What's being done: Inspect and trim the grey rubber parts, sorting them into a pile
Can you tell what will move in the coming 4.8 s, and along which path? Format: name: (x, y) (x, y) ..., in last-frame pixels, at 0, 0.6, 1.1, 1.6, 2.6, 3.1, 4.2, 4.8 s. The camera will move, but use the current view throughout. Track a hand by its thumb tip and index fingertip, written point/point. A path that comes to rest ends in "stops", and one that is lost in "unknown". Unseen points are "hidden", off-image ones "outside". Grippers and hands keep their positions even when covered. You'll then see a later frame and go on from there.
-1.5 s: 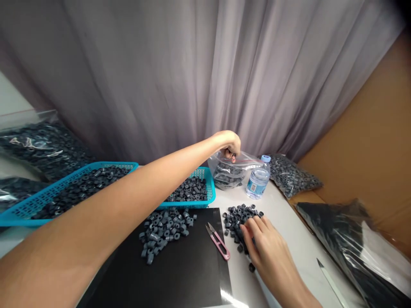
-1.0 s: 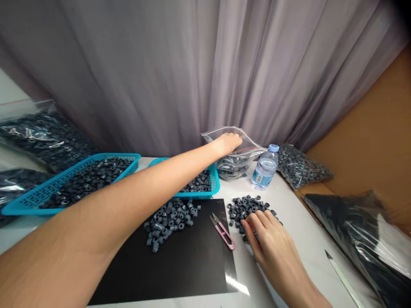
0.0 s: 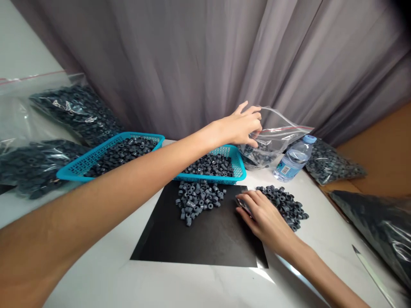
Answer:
handful of grey rubber parts: hidden hidden hidden (207, 221) (203, 222) hidden (195, 220) (202, 220)
left hand: (259, 145)/(254, 138) (204, 209)/(205, 213) (205, 206)/(219, 212) (206, 215)/(214, 211) (197, 208)/(210, 218) (202, 217)/(208, 219) (206, 218)/(212, 219) (202, 213)/(213, 217)
right hand: (238, 207)/(235, 199) (227, 199)/(226, 198) (217, 225)/(212, 222) (214, 219)/(214, 220) (275, 202)/(282, 207) (262, 198)/(267, 200) (221, 207)/(217, 203) (218, 208)/(214, 206)

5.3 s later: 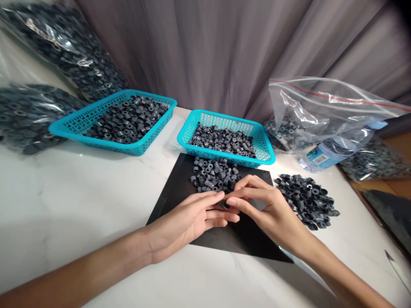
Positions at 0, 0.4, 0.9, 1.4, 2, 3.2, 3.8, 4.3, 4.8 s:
handful of grey rubber parts: (224, 204) (220, 203) (220, 205) (220, 208) (221, 205) (221, 212) (217, 204) (220, 214) (219, 213)
left hand: (225, 195)/(233, 200) (229, 200)/(236, 201) (217, 189)/(235, 201) (224, 194)/(235, 202) (232, 200)/(234, 200) (230, 199)/(232, 204) (237, 205)/(235, 207) (234, 199)/(236, 207) (232, 198)/(234, 206)
right hand: (231, 201)/(226, 208) (240, 194)/(239, 188) (237, 196)/(233, 197) (242, 192)/(244, 188) (237, 211)/(235, 204) (239, 196)/(234, 194) (232, 199)/(231, 198) (236, 199)/(237, 194) (233, 198)/(233, 197)

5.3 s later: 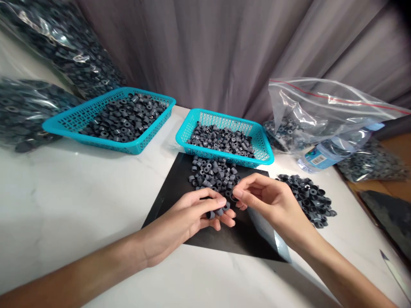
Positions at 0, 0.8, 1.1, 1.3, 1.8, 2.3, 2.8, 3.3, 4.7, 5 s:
handful of grey rubber parts: (218, 210) (215, 209) (215, 209) (221, 212) (212, 202) (212, 201) (211, 200) (217, 212) (219, 222) (218, 221)
left hand: (227, 196)/(229, 206) (222, 197)/(230, 204) (220, 191)/(228, 205) (229, 201)/(229, 208) (235, 206)/(233, 206) (229, 204)/(231, 203) (226, 200)/(229, 195) (223, 194)/(236, 204) (225, 201)/(234, 218) (221, 199)/(231, 212)
right hand: (235, 196)/(237, 195) (231, 200)/(232, 199) (243, 186)/(241, 189) (232, 198)/(233, 194) (240, 196)/(240, 200) (242, 204)/(244, 209) (230, 206)/(234, 207) (229, 204)/(230, 210) (232, 192)/(231, 193) (235, 202)/(235, 202)

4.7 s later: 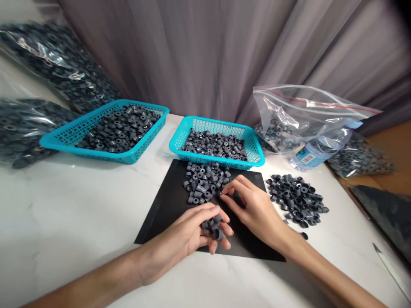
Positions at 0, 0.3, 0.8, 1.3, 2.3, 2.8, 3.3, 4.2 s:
handful of grey rubber parts: (213, 227) (212, 225) (205, 222) (205, 218) (209, 221) (209, 221) (210, 219) (208, 212)
left hand: (218, 206)/(227, 222) (215, 204)/(225, 216) (219, 201)/(217, 221) (220, 202)/(219, 219) (223, 213)/(228, 212) (212, 206)/(224, 214) (218, 209)/(226, 210) (226, 217)/(225, 212)
right hand: (226, 196)/(225, 197) (227, 206)/(228, 206) (223, 213)/(223, 210) (230, 203)/(228, 203) (228, 207)/(224, 199) (226, 221)/(219, 220) (234, 194)/(225, 195) (236, 201)/(236, 203)

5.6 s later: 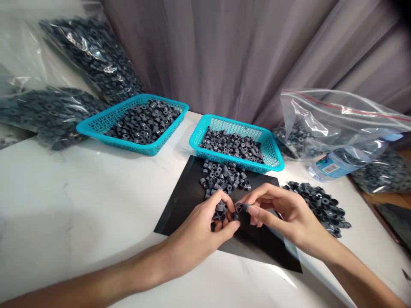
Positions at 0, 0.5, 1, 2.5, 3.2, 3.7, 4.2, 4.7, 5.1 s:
handful of grey rubber parts: (221, 212) (219, 211) (224, 214) (227, 205) (228, 208) stops
left hand: (242, 221)/(234, 217) (240, 217)/(233, 214) (244, 217)/(245, 217) (237, 213)/(243, 209) (235, 211)/(241, 214) (234, 211)/(241, 215) (234, 214)/(241, 215) (234, 218)/(241, 217) (236, 221)/(240, 220)
right hand: (252, 209)/(247, 206) (243, 215)/(237, 213) (247, 208)/(242, 207) (252, 210)/(248, 211) (252, 220)/(243, 216) (254, 219)/(244, 211) (247, 224)/(238, 224) (258, 221)/(249, 213) (253, 213)/(242, 214)

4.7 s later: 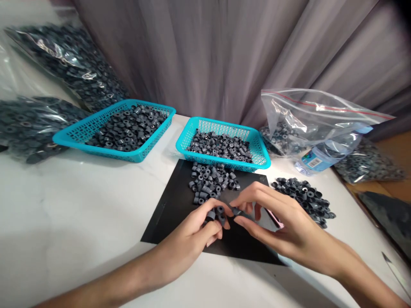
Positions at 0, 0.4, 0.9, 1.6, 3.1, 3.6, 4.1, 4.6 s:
pink thread snips: (274, 216) (274, 216) (274, 216) (274, 216) (274, 216) (274, 216) (268, 203) (258, 208)
left hand: (223, 221)/(230, 220) (225, 225)/(229, 222) (222, 208)/(231, 215) (221, 204)/(233, 212) (226, 209)/(228, 230) (237, 217)/(237, 228) (233, 217)/(232, 222) (229, 213)/(230, 219)
right hand: (244, 223)/(235, 215) (240, 215)/(229, 217) (239, 213)/(234, 206) (233, 213)/(228, 205) (243, 232)/(236, 215) (243, 231)/(236, 219) (261, 206)/(263, 193) (266, 209)/(259, 213)

